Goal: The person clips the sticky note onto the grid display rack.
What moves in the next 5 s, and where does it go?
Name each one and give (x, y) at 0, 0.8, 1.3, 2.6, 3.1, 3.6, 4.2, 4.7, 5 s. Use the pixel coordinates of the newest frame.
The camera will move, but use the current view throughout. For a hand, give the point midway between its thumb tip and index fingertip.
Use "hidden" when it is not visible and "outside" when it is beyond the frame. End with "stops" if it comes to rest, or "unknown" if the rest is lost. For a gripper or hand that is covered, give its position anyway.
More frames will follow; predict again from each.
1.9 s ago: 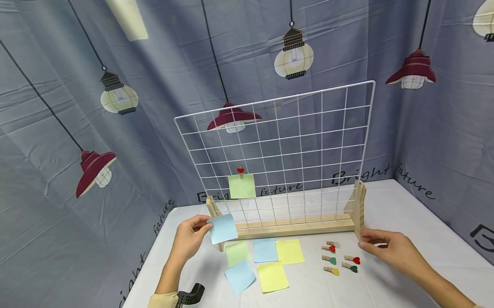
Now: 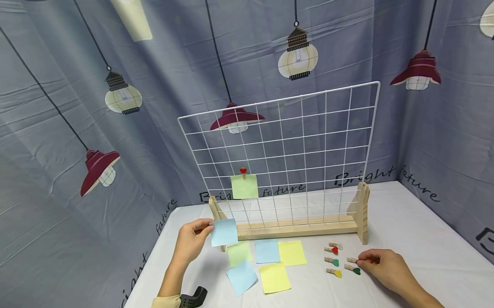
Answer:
light blue sticky note: (225, 232) (226, 231) (226, 230) (229, 229) (232, 227) (237, 224) (246, 218) (253, 215) (257, 213)
wooden clip with red heart: (354, 261) (355, 255) (356, 248) (355, 232) (350, 230) (345, 226) (339, 218) (333, 214) (329, 210)
left hand: (219, 225) (221, 224) (222, 222) (225, 221) (227, 219) (233, 215) (241, 210) (248, 206) (254, 205)
right hand: (364, 261) (364, 257) (367, 250) (362, 226) (357, 228) (352, 223) (345, 215) (340, 212) (335, 209)

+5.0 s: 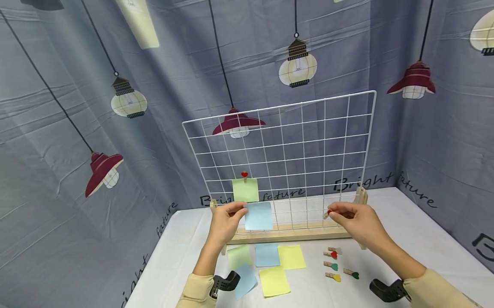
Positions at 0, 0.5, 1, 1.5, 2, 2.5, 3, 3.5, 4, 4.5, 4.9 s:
light blue sticky note: (258, 216) (264, 213) (269, 207) (272, 203) (274, 198) (277, 193) (277, 192) (278, 190) stops
wooden clip with red heart: (328, 213) (321, 208) (311, 202) (305, 194) (300, 185) (291, 177) (286, 174) (282, 174) stops
left hand: (254, 208) (260, 204) (264, 199) (266, 194) (269, 191) (272, 185) stops
right hand: (334, 212) (328, 207) (319, 200) (315, 192) (309, 184) (300, 175) (294, 171) (290, 172) stops

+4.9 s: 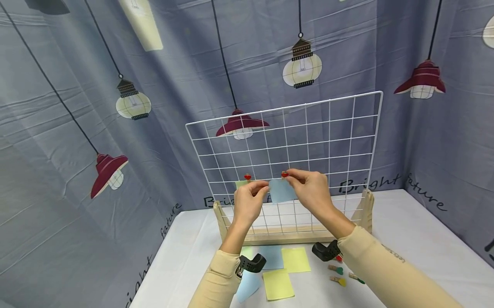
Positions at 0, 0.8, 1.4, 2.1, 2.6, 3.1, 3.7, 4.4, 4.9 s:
left hand: (276, 185) (273, 191) (269, 199) (260, 208) (253, 215) (241, 224) (232, 235) (228, 246) (233, 258)
right hand: (292, 174) (298, 183) (311, 197) (332, 207) (344, 217) (357, 226) (370, 232) (377, 235) (373, 238)

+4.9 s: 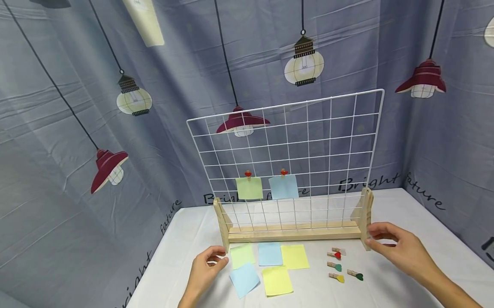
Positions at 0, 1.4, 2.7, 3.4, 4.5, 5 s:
light blue sticky note: (245, 280) (245, 280) (245, 279) (245, 278) (240, 251) (241, 240)
left hand: (233, 254) (238, 272) (240, 279) (239, 273) (233, 243) (233, 233)
right hand: (372, 235) (369, 236) (367, 241) (365, 242) (368, 244) (369, 245)

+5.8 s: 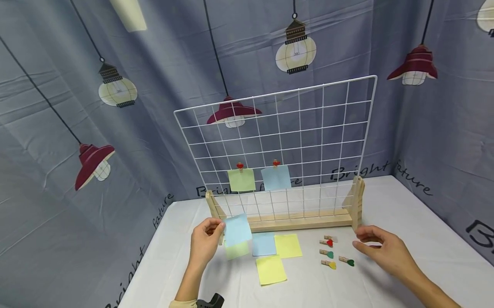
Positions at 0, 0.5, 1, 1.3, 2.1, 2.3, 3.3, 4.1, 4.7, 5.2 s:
light blue sticky note: (238, 230) (242, 229) (246, 228) (246, 228) (247, 229) (247, 229) (250, 230) (253, 230) (256, 228) (262, 226)
wooden clip with dark green heart: (347, 260) (347, 260) (346, 260) (346, 260) (346, 260) (346, 260) (352, 244) (351, 230) (348, 223) (345, 219)
left hand: (230, 224) (235, 222) (239, 221) (239, 220) (241, 222) (240, 222) (243, 222) (248, 222) (250, 220) (256, 216)
right hand: (361, 238) (355, 247) (355, 256) (356, 259) (355, 262) (355, 262) (358, 246) (358, 229) (356, 219) (352, 216)

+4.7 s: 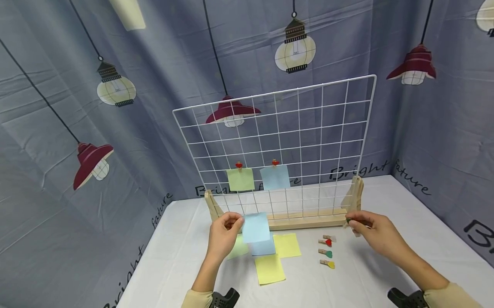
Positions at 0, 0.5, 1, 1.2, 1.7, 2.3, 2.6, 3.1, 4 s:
light blue sticky note: (255, 228) (262, 225) (270, 221) (273, 220) (280, 217) (288, 209) (292, 208) (299, 201) (309, 188)
wooden clip with dark green heart: (347, 222) (344, 218) (340, 217) (339, 215) (339, 209) (338, 204) (336, 201) (331, 193) (325, 176)
left hand: (249, 219) (255, 216) (264, 212) (267, 210) (275, 207) (283, 199) (287, 196) (293, 191) (303, 178)
right hand: (355, 219) (351, 216) (346, 215) (345, 214) (346, 207) (346, 201) (344, 198) (340, 189) (334, 174)

